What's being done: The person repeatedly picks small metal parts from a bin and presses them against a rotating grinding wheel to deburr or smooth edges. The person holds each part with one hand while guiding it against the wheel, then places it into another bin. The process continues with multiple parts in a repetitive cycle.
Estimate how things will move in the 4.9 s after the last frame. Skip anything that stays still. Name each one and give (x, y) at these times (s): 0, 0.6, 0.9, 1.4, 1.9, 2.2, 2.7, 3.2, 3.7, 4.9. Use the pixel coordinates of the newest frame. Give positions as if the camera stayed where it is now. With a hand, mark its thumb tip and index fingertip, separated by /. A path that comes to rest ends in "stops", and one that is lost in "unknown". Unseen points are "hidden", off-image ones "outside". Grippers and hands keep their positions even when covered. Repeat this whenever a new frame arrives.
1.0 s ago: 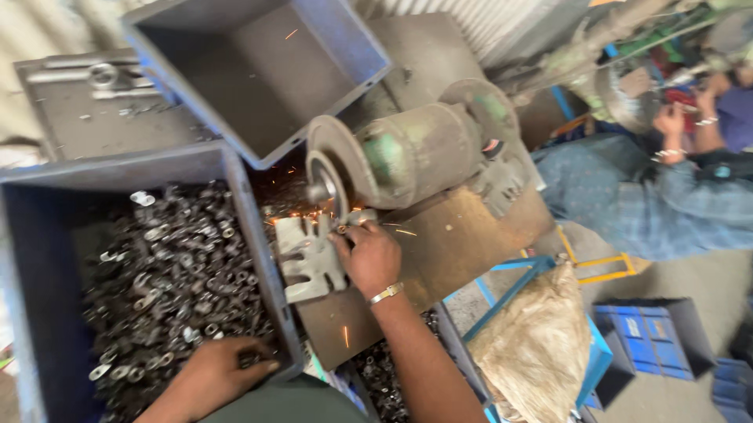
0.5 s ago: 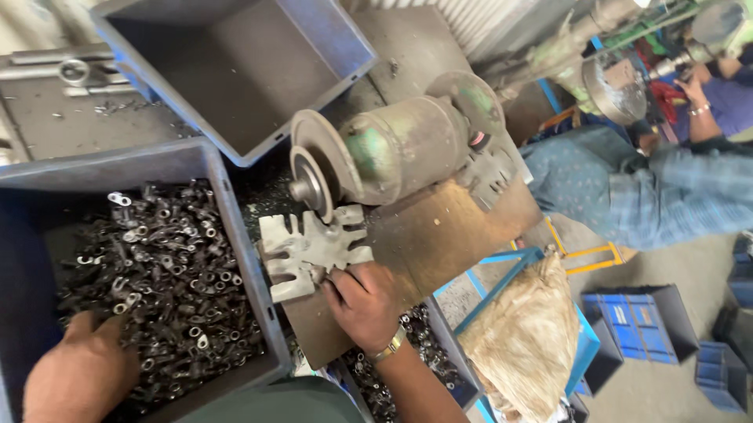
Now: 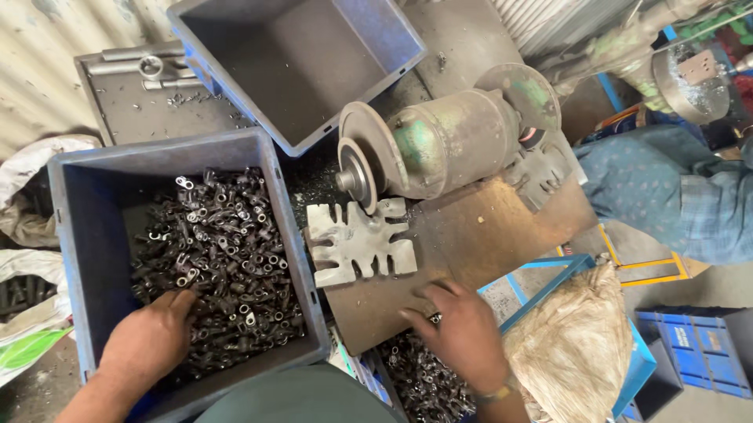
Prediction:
small metal rocker part: hidden (362, 255) (376, 234) (378, 223) (365, 217) (379, 248) hidden hidden hidden hidden
small metal rocker part: hidden hidden hidden hidden hidden hidden hidden (325, 275) (375, 226) (360, 265)
left hand: (188, 318)/(194, 292) (256, 320)/(256, 296) (249, 332)/(247, 311) (249, 340)/(248, 319) (241, 337)/(237, 319) (234, 311)/(231, 292) (291, 287)/(278, 294) (317, 280)/(309, 298) (303, 311)/(292, 316) (261, 276)/(253, 252)
right hand: (398, 320)/(410, 296) (342, 260)/(358, 247) (365, 239)/(388, 243) (367, 227)/(386, 231) (356, 224)/(374, 225) (388, 248)/(391, 243) (305, 329)/(318, 285) (330, 290)/(345, 278) (365, 229)/(382, 232) (373, 272)/(383, 270)

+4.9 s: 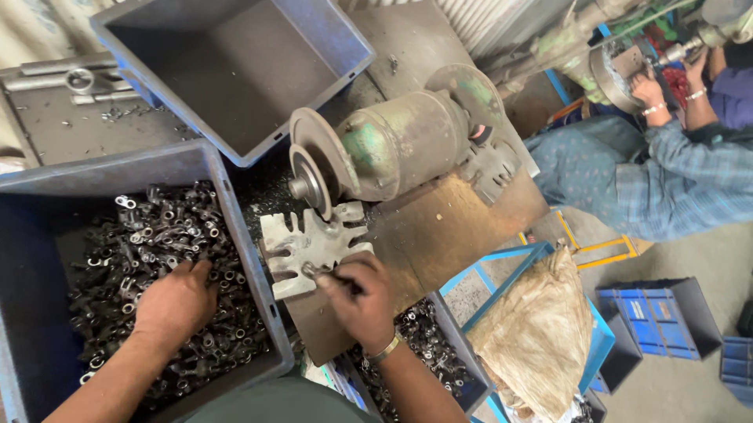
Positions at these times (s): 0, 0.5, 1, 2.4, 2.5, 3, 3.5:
small metal rocker part: hidden (278, 297) (332, 231) (333, 240) (334, 228) (334, 227) (337, 244)
small metal rocker part: hidden hidden hidden hidden (218, 323) (221, 334) (219, 343)
left hand: (216, 292)/(205, 268) (252, 285)/(255, 291) (246, 319)/(240, 305) (228, 325)/(217, 312) (229, 330)/(220, 315) (231, 347)/(228, 328) (227, 348)/(228, 330)
right hand: (329, 278)/(340, 275) (278, 314)/(289, 287) (326, 239)/(342, 239) (332, 253)/(347, 247) (329, 241)/(346, 237) (329, 238)/(341, 239) (343, 257)/(353, 253)

